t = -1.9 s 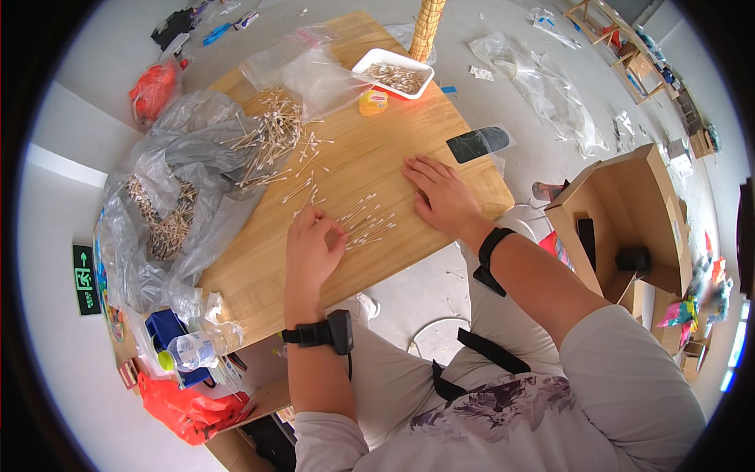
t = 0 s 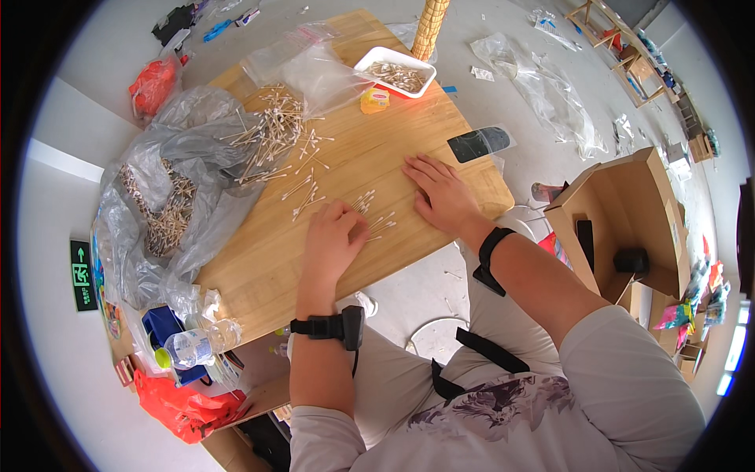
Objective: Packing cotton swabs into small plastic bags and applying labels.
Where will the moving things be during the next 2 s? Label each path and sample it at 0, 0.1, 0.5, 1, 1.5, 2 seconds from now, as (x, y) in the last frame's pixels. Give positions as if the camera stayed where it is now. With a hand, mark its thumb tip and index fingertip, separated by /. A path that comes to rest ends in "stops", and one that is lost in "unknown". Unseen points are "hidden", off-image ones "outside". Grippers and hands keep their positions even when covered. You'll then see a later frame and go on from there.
left hand: (364, 233)/(360, 225) (366, 234)/(363, 226) (371, 237)/(362, 193) (375, 238)/(363, 196) (345, 218)/(342, 197) (319, 224)/(337, 189)

